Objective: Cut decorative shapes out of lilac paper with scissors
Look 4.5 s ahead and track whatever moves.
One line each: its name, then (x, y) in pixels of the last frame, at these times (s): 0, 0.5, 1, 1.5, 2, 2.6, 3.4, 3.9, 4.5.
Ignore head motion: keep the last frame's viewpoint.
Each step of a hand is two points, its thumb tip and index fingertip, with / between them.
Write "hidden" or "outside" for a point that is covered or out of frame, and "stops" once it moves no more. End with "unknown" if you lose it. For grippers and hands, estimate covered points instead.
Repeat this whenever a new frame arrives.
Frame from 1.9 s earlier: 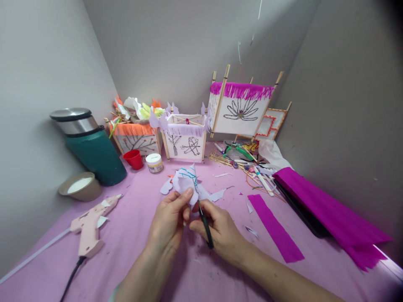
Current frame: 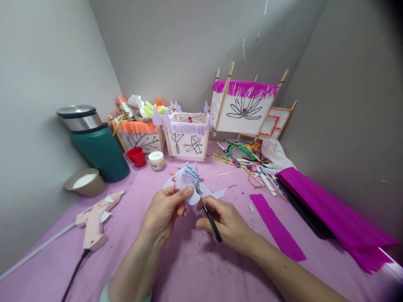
black-handled scissors: (208, 214) (208, 212) (211, 209) (213, 208) (217, 212) stops
lilac paper with blue scribbles: (188, 180) (189, 180) (188, 178) (193, 179) (196, 184) (198, 183) (199, 183) (204, 183) (205, 184)
left hand: (196, 188)/(187, 199) (196, 189)/(190, 197) (195, 187)/(190, 193) (196, 190)/(191, 196) (196, 197)/(192, 200) (198, 199)/(192, 203) (198, 196)/(194, 197) (200, 201)/(197, 200) (200, 203)/(198, 202)
right hand: (194, 222)/(199, 216) (196, 222)/(202, 217) (201, 221)/(204, 215) (204, 224)/(209, 217) (210, 234)/(211, 217) (211, 235)/(211, 218) (214, 232)/(207, 216) (208, 234)/(214, 215) (209, 234)/(211, 214)

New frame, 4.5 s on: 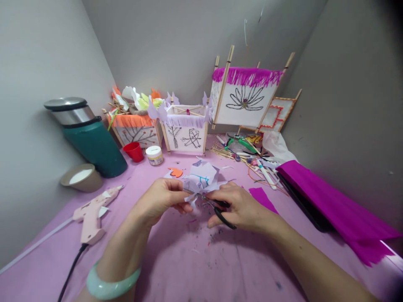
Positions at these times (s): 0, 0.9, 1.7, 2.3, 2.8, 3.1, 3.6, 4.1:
left hand: (197, 197)/(194, 197) (195, 191)/(190, 195) (196, 197)/(194, 200) (198, 198)/(196, 200) (198, 190)/(193, 195) (200, 191)/(193, 195) (200, 189)/(192, 193) (198, 186)/(192, 189)
right hand: (205, 229)/(209, 209) (212, 227)/(203, 211) (206, 230)/(204, 208) (204, 226)/(204, 205) (207, 229)/(202, 213) (204, 228)/(205, 215) (201, 225)/(203, 212) (196, 220)/(200, 212)

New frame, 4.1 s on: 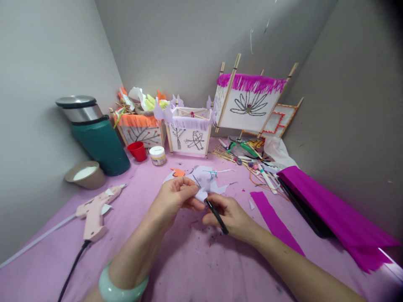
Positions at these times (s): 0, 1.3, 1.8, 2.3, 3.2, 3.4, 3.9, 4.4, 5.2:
lilac paper with blue scribbles: (204, 180) (201, 178) (201, 177) (201, 179) (200, 178) (199, 178) (199, 177) (198, 176) (195, 176)
right hand: (199, 221)/(202, 213) (196, 213)/(196, 207) (196, 214)/(194, 206) (197, 217)/(196, 209) (195, 212)/(194, 207) (195, 210)/(196, 207) (195, 210)/(195, 208) (195, 210)/(194, 205) (198, 210)/(203, 210)

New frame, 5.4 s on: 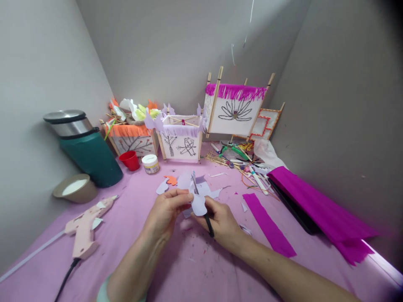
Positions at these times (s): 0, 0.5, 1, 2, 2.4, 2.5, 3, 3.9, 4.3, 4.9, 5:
black-handled scissors: (207, 218) (224, 186) (219, 195) (210, 198) (200, 214) (200, 213) (213, 195) (212, 199) (218, 192) (199, 212) (199, 212)
lilac paper with blue scribbles: (188, 183) (188, 184) (181, 181) (151, 193) stops
small lilac paper cutout: (199, 206) (203, 213) (199, 215) (176, 192) (170, 190) (170, 190) (177, 192) (199, 205) (187, 207) (191, 206) (191, 206)
left hand: (195, 195)/(191, 197) (202, 203)/(197, 206) (206, 205)/(200, 209) (187, 190)/(184, 189) (180, 187)/(178, 185) (182, 188)/(180, 186) (188, 189)/(187, 188) (206, 205)/(204, 206) (195, 191)/(192, 195) stops
right hand: (194, 216)/(195, 212) (208, 195)/(211, 184) (209, 203)/(208, 190) (200, 204)/(201, 200) (191, 226)/(192, 220) (190, 224)/(192, 220) (198, 204)/(202, 197) (206, 206)/(204, 194) (203, 200)/(207, 191) (186, 217)/(191, 218) (185, 217)/(190, 219)

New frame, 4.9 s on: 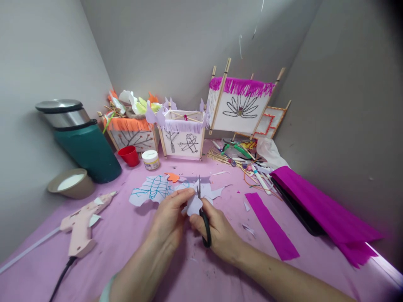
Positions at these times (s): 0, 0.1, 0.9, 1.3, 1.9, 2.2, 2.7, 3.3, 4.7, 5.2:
black-handled scissors: (202, 211) (202, 212) (202, 213) (201, 213) (222, 190) (222, 193) (228, 186) (215, 196) (210, 213) (210, 212)
small lilac paper cutout: (194, 205) (194, 205) (196, 205) (196, 206) (196, 208) (201, 215) (198, 197) (179, 190) stops
left hand: (197, 190)/(194, 192) (197, 191)/(194, 193) (199, 192)/(194, 196) (198, 192)/(193, 196) (202, 191)/(199, 195) (210, 201)/(207, 207) (211, 198)/(209, 195) (192, 189)/(191, 189) stops
right hand: (189, 217)/(193, 218) (188, 216)/(193, 218) (187, 215)/(191, 216) (187, 215)/(192, 218) (207, 195)/(212, 189) (210, 199)/(212, 188) (213, 195)/(217, 184) (204, 203)/(206, 198) (204, 227)/(205, 224) (204, 227)/(205, 223)

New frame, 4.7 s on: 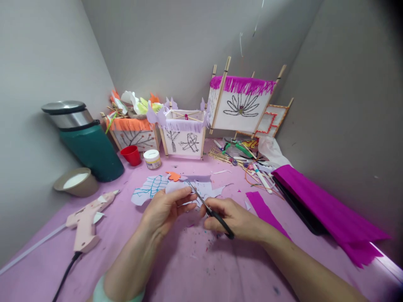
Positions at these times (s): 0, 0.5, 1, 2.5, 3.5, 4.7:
black-handled scissors: (210, 211) (210, 210) (211, 210) (223, 190) (213, 207) (212, 210)
small lilac paper cutout: (177, 188) (177, 188) (177, 188) (189, 195) (174, 182) (182, 188)
left hand: (192, 189)/(191, 189) (192, 190)/(191, 189) (193, 190)/(192, 190) (206, 197)/(203, 200) (188, 183)/(185, 184) (196, 191)/(194, 192)
right hand: (203, 225)/(205, 221) (203, 225)/(205, 221) (202, 227)/(208, 221) (207, 201)/(209, 188) (205, 223)/(203, 212) (205, 226)/(205, 219)

